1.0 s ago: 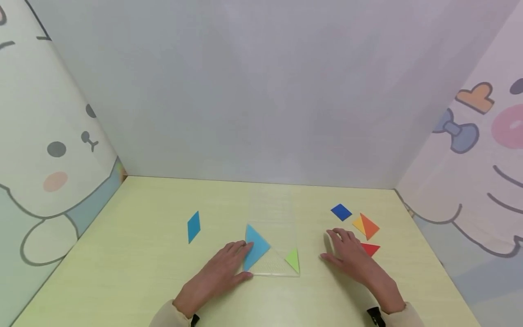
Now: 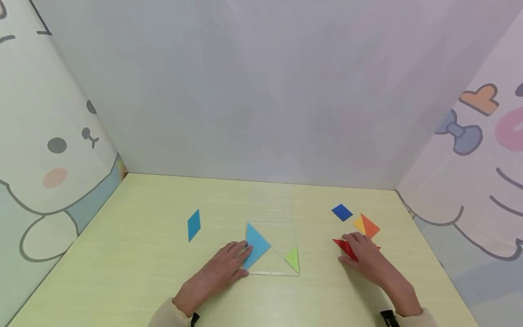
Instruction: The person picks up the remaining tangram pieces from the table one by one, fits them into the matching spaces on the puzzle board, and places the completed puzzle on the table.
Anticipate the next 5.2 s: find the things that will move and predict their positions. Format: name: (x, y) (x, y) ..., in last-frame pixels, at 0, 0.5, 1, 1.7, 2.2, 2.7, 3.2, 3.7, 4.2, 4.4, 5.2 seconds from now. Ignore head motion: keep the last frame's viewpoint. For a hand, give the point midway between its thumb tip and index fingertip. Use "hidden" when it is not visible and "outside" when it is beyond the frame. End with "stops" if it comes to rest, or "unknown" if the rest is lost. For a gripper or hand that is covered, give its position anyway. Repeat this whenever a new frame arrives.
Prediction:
right hand: (343, 254) (348, 256) (351, 260) (355, 262) (354, 261) (355, 261) (359, 261) (360, 263) (356, 261) (354, 261) (351, 261)

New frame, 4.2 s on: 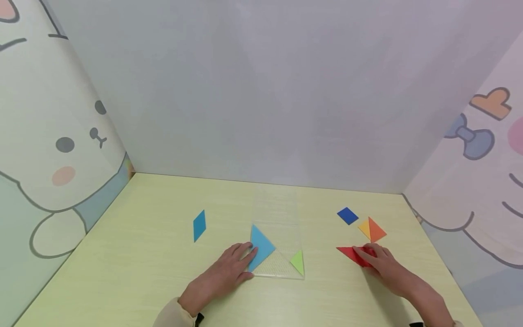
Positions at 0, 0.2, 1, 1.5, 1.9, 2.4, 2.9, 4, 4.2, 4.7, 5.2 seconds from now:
right hand: (362, 265) (360, 265) (357, 265) (353, 262) (355, 260) (354, 254) (361, 249) (362, 253) (363, 256) (355, 258) (350, 262)

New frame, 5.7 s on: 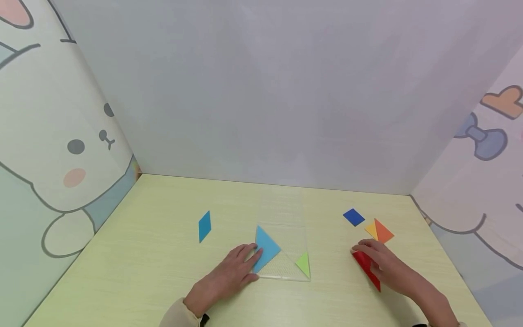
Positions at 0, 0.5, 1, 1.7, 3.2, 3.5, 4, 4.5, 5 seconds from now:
large red triangle tangram piece: (368, 266) (363, 265) (361, 264) (359, 262) (355, 259) (355, 258) (349, 257) (338, 255) (317, 255)
right hand: (364, 264) (364, 269) (363, 270) (355, 266) (357, 257) (357, 254) (351, 251) (337, 248) (318, 248)

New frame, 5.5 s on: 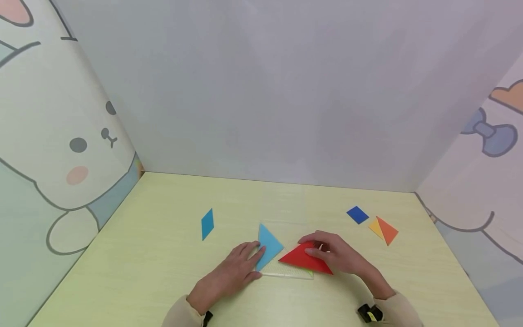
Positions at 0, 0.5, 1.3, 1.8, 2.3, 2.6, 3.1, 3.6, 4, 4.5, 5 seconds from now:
large red triangle tangram piece: (307, 258) (296, 263) (286, 264) stops
right hand: (304, 252) (293, 257) (283, 259) (280, 261) (281, 262) (280, 262) (281, 263) (282, 266) (287, 272) (295, 276) (300, 281)

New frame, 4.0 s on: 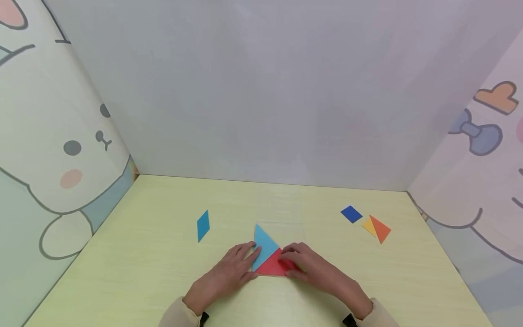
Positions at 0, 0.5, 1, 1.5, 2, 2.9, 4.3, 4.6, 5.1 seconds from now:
right hand: (283, 271) (291, 275) (295, 280) stops

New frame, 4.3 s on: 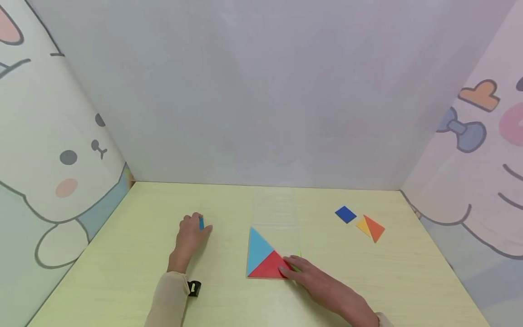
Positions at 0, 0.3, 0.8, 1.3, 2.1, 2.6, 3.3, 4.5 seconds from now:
blue parallelogram tangram piece: (198, 230) (197, 231) (197, 229) (198, 230) (203, 228) (212, 224) (230, 221) (257, 226)
left hand: (203, 224) (198, 226) (196, 229) (197, 228) (201, 224) (211, 221) (232, 218) (262, 224)

